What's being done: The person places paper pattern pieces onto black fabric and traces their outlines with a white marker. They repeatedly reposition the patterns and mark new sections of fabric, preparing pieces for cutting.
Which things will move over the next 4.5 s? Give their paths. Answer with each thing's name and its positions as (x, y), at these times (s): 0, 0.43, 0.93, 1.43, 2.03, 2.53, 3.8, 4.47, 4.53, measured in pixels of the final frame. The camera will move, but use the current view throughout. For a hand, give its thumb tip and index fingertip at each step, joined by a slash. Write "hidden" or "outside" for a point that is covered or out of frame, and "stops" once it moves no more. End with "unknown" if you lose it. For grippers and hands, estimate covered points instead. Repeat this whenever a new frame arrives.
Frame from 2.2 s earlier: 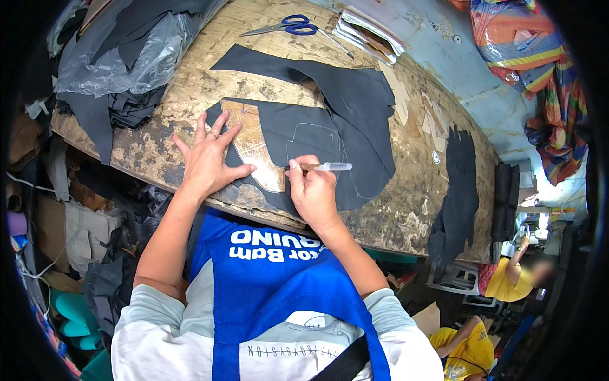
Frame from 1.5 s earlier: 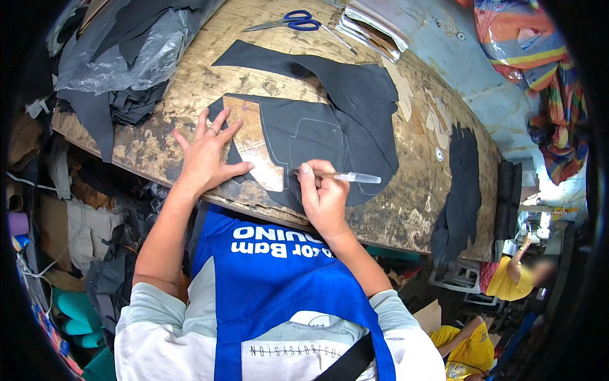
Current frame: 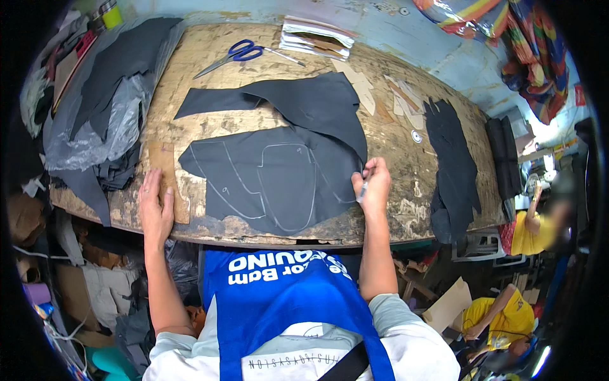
clear marking pen: (365, 186) (485, 226) (540, 193) (348, 150) (353, 244) (363, 252) (359, 153) (368, 150) (371, 150)
curved cardboard pattern piece: (166, 179) (170, 182) (160, 185) (248, 101) (197, 215) (171, 220) (265, 141) (238, 163) (238, 162)
wide rounded black fabric piece: (276, 179) (400, 189) (501, 138) (454, 159) stops
triangular black fabric piece: (324, 110) (324, 110) (324, 110) (315, 101) (290, 194) (276, 198) (274, 191) (286, 184) (287, 183)
left hand: (172, 192)/(158, 169) (171, 196)/(156, 160) (161, 178)/(166, 167) (249, 80)/(252, 80) (197, 202)/(199, 193) (149, 209)/(146, 199) (209, 189)/(194, 180) (294, 215)/(260, 175) (293, 215)/(259, 175)
right hand: (355, 173)/(370, 165) (469, 177)/(494, 169) (542, 169)/(548, 178) (349, 137)/(359, 134) (346, 226)/(350, 223) (337, 238)/(344, 227) (324, 139)/(331, 128) (340, 129)/(338, 123) (353, 127)/(351, 122)

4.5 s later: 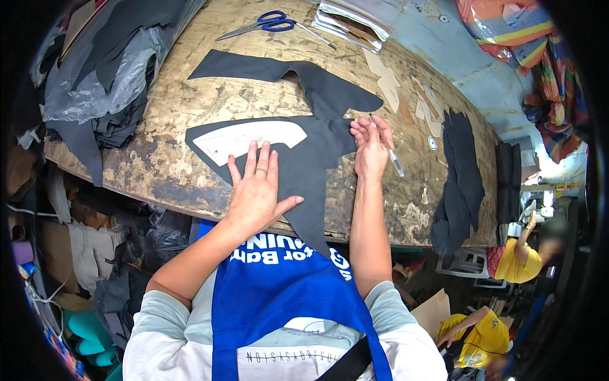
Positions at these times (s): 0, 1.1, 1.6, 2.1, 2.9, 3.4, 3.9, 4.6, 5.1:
clear marking pen: (387, 148) (394, 137) (366, 146) (350, 138) (256, 121) (217, 107) (276, 91) (319, 131) (260, 142)
curved cardboard pattern piece: (248, 135) (249, 134) (253, 132) (241, 132) (246, 132) (273, 128) (243, 134) (247, 130) (269, 129)
left hand: (298, 200)/(269, 152) (292, 198)/(264, 149) (296, 196)/(269, 149) (290, 197)/(256, 140) (301, 194)/(280, 149) (301, 191)/(290, 154) (301, 194)/(272, 147) (291, 184)/(270, 136) (238, 95)/(247, 102)
right hand: (374, 121)/(372, 115) (380, 114)/(368, 113) (354, 113)/(362, 105) (336, 130)/(351, 114) (228, 148)/(233, 148) (200, 132)/(210, 134) (249, 110)/(254, 109) (307, 126)/(311, 130) (228, 157)/(228, 150)

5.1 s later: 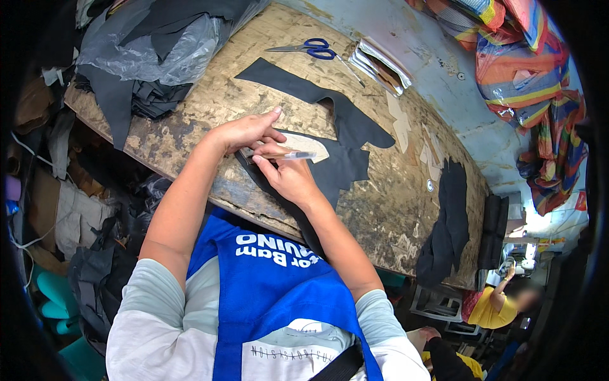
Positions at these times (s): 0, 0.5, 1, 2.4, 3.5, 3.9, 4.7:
clear marking pen: (288, 155) (288, 150) (351, 149) (371, 141) (448, 181) (382, 189) (380, 195)
curved cardboard pattern piece: (295, 146) (293, 145) (289, 147) (257, 178) stops
long black fabric strip: (328, 96) (328, 96) (328, 96) (322, 99) (316, 158) (276, 172) (285, 36)
left hand: (278, 109)/(278, 117) (281, 113)/(278, 120) (285, 141)/(281, 121) (251, 77)/(235, 65) (172, 97)/(177, 92) (196, 137)/(198, 126) (154, 60)/(126, 88)
right hand: (257, 161)/(258, 155) (261, 161)/(264, 161) (328, 151)/(327, 157) (368, 131)/(376, 128) (414, 175)/(423, 158) (372, 170)/(379, 164) (379, 173)/(382, 173)

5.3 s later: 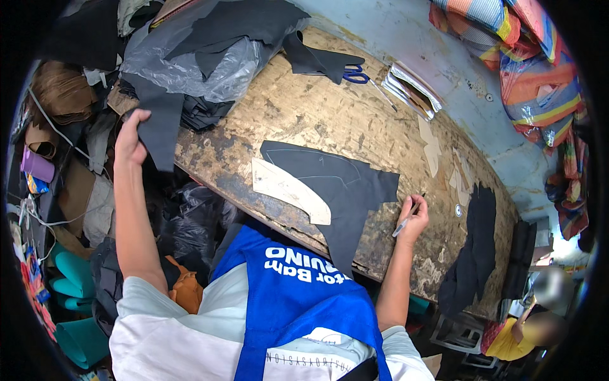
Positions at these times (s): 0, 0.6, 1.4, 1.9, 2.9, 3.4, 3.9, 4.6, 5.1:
clear marking pen: (406, 220) (311, 220) (404, 205) (316, 221) (338, 200) (326, 156) (333, 107) (341, 140) (343, 211)
curved cardboard pattern piece: (290, 190) (300, 189) (399, 167) (313, 161) (309, 169) (310, 160) (309, 171) stops
triangular black fabric piece: (338, 189) (338, 189) (433, 195) (418, 194) stops
small pointed black fabric piece: (160, 124) (264, 185) (332, 159) (336, 175) (327, 184) stops
left hand: (148, 111)/(151, 111) (246, 185)/(265, 148) (307, 169)/(297, 132) (291, 175)/(294, 148) (285, 221)/(299, 154) (297, 211)/(299, 151) (302, 208)/(305, 160) (300, 209)/(308, 167) (296, 208)/(307, 166)
right hand: (410, 196)/(411, 196) (296, 219)/(308, 193) (400, 191)/(414, 183) (310, 194)/(322, 186) (312, 213)/(315, 211) (299, 172)/(306, 176) (311, 114)/(313, 119) (329, 141)/(333, 146) (324, 200)/(327, 203)

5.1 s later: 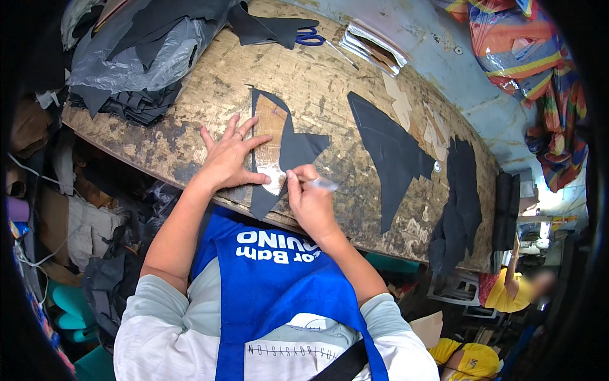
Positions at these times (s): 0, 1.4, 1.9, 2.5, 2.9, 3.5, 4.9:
clear marking pen: (312, 182) (284, 76) (316, 99) (304, 138) stops
curved cardboard pattern piece: (268, 143) (269, 151) (270, 144) (216, 142) stops
left hand: (263, 186)/(267, 139) (266, 188)/(266, 136) (265, 183)/(264, 136) (216, 180)/(209, 132) (214, 178)/(209, 132) (175, 140)/(171, 134) (111, 114)/(110, 110)
right hand: (289, 173)/(293, 175) (262, 87)/(266, 92) (293, 98)/(295, 106) (269, 135)/(272, 135) stops

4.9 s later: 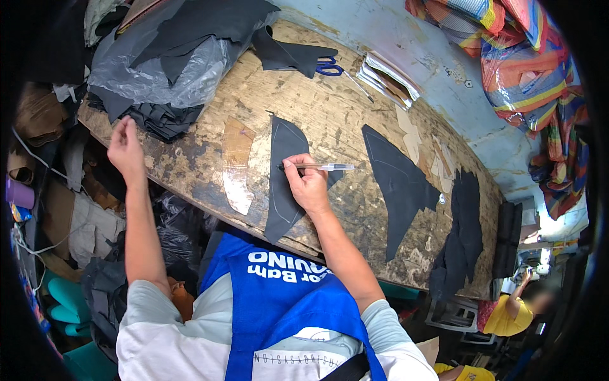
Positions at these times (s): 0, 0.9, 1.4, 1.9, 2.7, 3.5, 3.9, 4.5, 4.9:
clear marking pen: (319, 167) (330, 172) (353, 163) (421, 179) (356, 231) (356, 220) (358, 241) (346, 251) (345, 252)
curved cardboard pattern piece: (236, 165) (236, 165) (236, 165) (236, 165) (237, 159) (284, 148) (307, 204) (301, 202) (301, 203)
small pointed black fabric piece: (285, 173) (291, 176) (323, 177) (403, 159) (403, 154) stops
jagged black fabric piece: (114, 106) (110, 100) (109, 102) (106, 100) (318, 188) (317, 182) stops
left hand: (130, 122)/(129, 117) (117, 93)/(101, 95) (113, 95)/(97, 97) (94, 92)/(79, 75) (257, 170)/(242, 135) (255, 161)/(265, 152) (305, 258)/(307, 217) (295, 251)/(298, 212) (292, 246)/(297, 213)
right hand: (286, 163)/(288, 164) (310, 170)/(340, 154) (339, 159)/(343, 148) (415, 160)/(422, 159) (354, 201)/(361, 203) (353, 195)/(356, 196) (347, 220)/(354, 215) (335, 234)/(342, 231) (334, 233)/(341, 231)

